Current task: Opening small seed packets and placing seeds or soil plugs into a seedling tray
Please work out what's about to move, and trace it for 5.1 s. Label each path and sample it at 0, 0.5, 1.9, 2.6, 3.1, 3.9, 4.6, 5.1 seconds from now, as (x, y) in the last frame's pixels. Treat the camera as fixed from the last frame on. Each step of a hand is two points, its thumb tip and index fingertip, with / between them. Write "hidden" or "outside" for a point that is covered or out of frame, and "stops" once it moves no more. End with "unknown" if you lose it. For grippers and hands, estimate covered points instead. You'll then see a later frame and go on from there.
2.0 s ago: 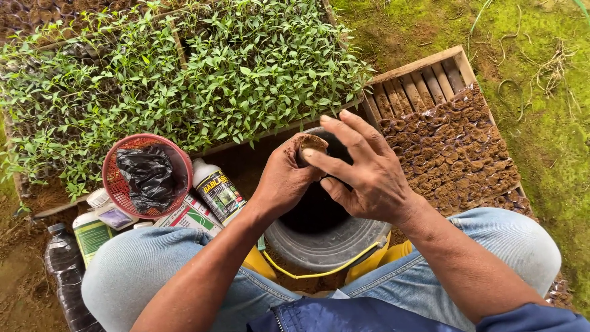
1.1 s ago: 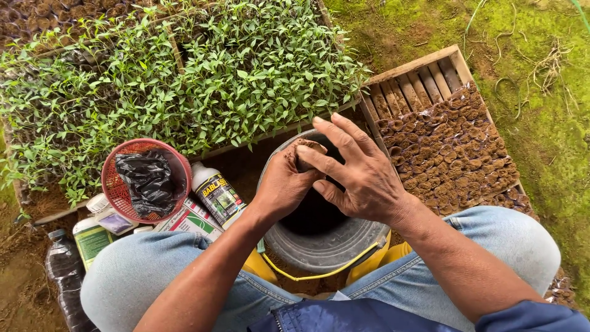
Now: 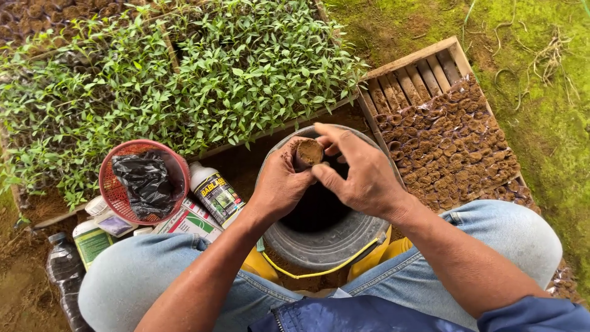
small clear plastic seedling bag: (308, 154) (318, 161) (406, 98) (395, 106) (395, 110) hidden hidden hidden
left hand: (332, 162)/(321, 155) (325, 173)/(318, 150) (340, 191)/(328, 167) (338, 186)/(328, 163) (339, 188)/(330, 165) (323, 218)/(320, 225) (190, 168)/(193, 159) (170, 194)/(175, 199)
right hand: (313, 166)/(316, 122) (309, 169)/(305, 139) (405, 94)/(401, 91) (399, 104)/(396, 100) (400, 109)/(395, 105) (356, 137)/(369, 140) (322, 191)/(309, 173) (332, 192)/(319, 173)

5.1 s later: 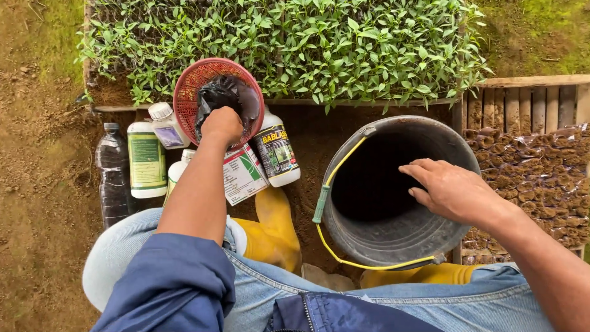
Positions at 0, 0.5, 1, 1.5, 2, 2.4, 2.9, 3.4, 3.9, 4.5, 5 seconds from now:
small clear plastic seedling bag: hidden hidden (322, 103) (441, 168) (449, 159) (448, 155) (456, 152) (456, 142) (462, 143) (460, 145) (455, 148)
left hand: (234, 128)/(236, 134) (238, 129)/(234, 129) (316, 108)/(321, 107) (433, 166)/(432, 168) (452, 143)/(444, 141) (451, 135)/(437, 147) (452, 140)/(440, 146) (449, 132)/(438, 143) (457, 137)/(446, 119) (461, 139)/(458, 138) (464, 145)/(460, 145)
right hand: (411, 192)/(401, 167) (417, 196)/(408, 171) (424, 174)/(411, 154) (454, 161)/(445, 160) (470, 150)/(460, 152) (470, 147)/(456, 154) (482, 148)/(477, 138) (473, 148)/(469, 146) (480, 139)/(467, 142) (471, 145)/(463, 146) (470, 146)/(459, 146)

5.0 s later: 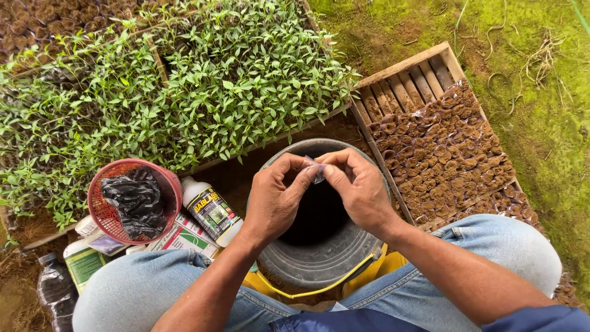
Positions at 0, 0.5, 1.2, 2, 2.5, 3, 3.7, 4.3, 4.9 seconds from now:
small clear plastic seedling bag: (314, 171) (321, 169) (319, 151) (326, 158) (330, 165) (319, 150) (314, 143) (274, 163) (260, 170)
left hand: (316, 168)/(316, 167) (317, 168)/(316, 171) (298, 158)/(314, 145) (314, 168)/(323, 149) (319, 174)/(328, 154) (307, 166)/(315, 140) (299, 160)/(305, 135) (268, 186)/(275, 155) (256, 193)/(262, 161)
right hand: (325, 164)/(321, 166) (328, 156)/(321, 169) (330, 161)/(331, 151) (343, 147)/(338, 149) (340, 146)/(335, 150) (333, 156)/(334, 163) (327, 162)/(325, 156) (306, 207)/(306, 199) (262, 202)/(265, 203)

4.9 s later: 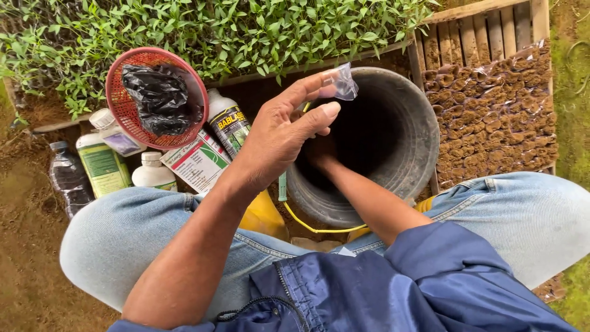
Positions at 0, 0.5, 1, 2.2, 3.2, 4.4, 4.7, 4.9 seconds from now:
small clear plastic seedling bag: (340, 83) (350, 81) (369, 64) (379, 127) (378, 117) (369, 116) (370, 122) (366, 120)
left hand: (334, 109)/(340, 74) (342, 106)/(351, 74) (370, 97)/(374, 55) (373, 150)/(378, 134) (374, 143)/(378, 128) (378, 139)/(376, 119) (373, 137)/(373, 113) (368, 134)/(369, 111)
right hand: (293, 135)/(295, 137) (301, 163)/(303, 165) (327, 151)/(333, 168) (433, 70)/(423, 113) (413, 84)/(395, 71) (365, 106)/(353, 117) (361, 109)/(350, 118) (360, 109)/(348, 116)

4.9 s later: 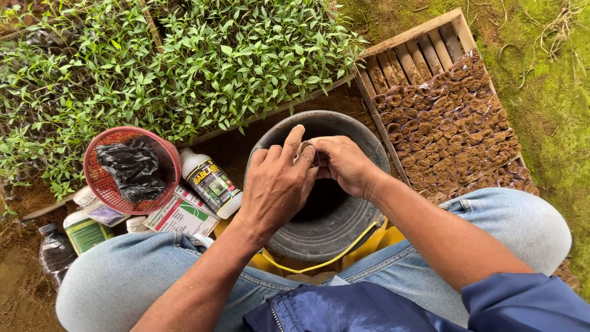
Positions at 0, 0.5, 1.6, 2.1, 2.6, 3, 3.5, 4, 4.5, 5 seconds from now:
small clear plastic seedling bag: (312, 155) (310, 156) (303, 149) (305, 155) (305, 155) (299, 146) (293, 143) (296, 148) (273, 136) (234, 159)
left hand: (313, 167)/(307, 148) (312, 171)/(291, 129) (319, 161)/(310, 134) (315, 164)/(304, 124) (322, 163)/(309, 123) (319, 151)/(302, 117) (313, 148)/(301, 128) (316, 150)/(306, 129) (298, 141)/(285, 125) (259, 160)/(244, 148)
right hand: (307, 145)/(298, 153) (306, 136)/(294, 147) (314, 133)/(307, 150) (308, 133)/(296, 147) (309, 131)/(294, 143) (311, 131)/(288, 128) (326, 140)/(300, 136) (319, 140)/(300, 148) (300, 178)/(304, 168) (275, 203)/(286, 204)

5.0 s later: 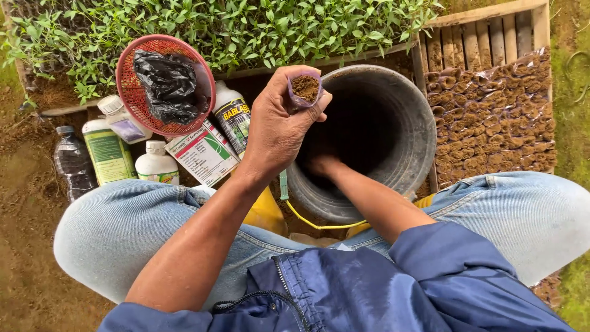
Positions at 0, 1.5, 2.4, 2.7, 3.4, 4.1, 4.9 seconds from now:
small clear plastic seedling bag: (304, 89) (370, 79) (381, 115) (384, 114) (383, 113) (388, 97) (372, 81)
left hand: (329, 98)/(319, 79) (389, 89)/(384, 71) (399, 121)/(391, 112) (400, 122)/(392, 112) (396, 124)/(393, 110) (400, 113)/(401, 92) (387, 100)/(390, 73)
right hand: (299, 161)/(308, 165) (381, 119)/(388, 141) (465, 29)/(447, 68) (464, 33)/(445, 79) (461, 40)/(442, 85) (482, 66)/(430, 53) (380, 121)/(373, 73)

